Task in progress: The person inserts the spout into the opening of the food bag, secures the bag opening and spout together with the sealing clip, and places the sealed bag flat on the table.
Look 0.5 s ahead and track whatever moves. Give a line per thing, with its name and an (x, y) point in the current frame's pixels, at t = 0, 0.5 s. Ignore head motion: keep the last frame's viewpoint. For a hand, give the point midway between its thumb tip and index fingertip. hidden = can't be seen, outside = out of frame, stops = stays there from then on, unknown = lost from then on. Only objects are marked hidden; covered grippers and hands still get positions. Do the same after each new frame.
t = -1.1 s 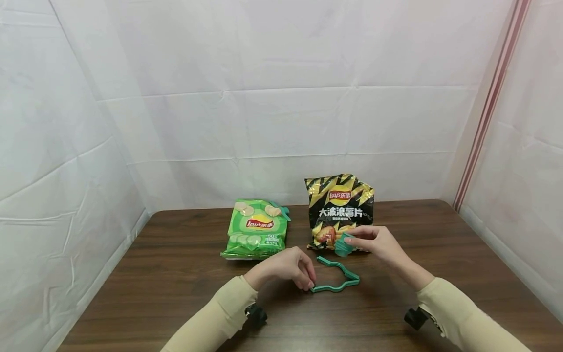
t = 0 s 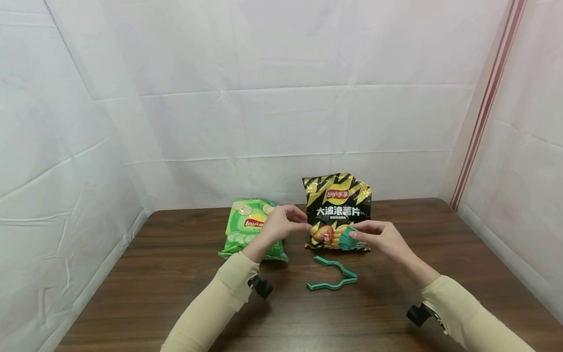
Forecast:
left hand: (303, 221) (299, 190)

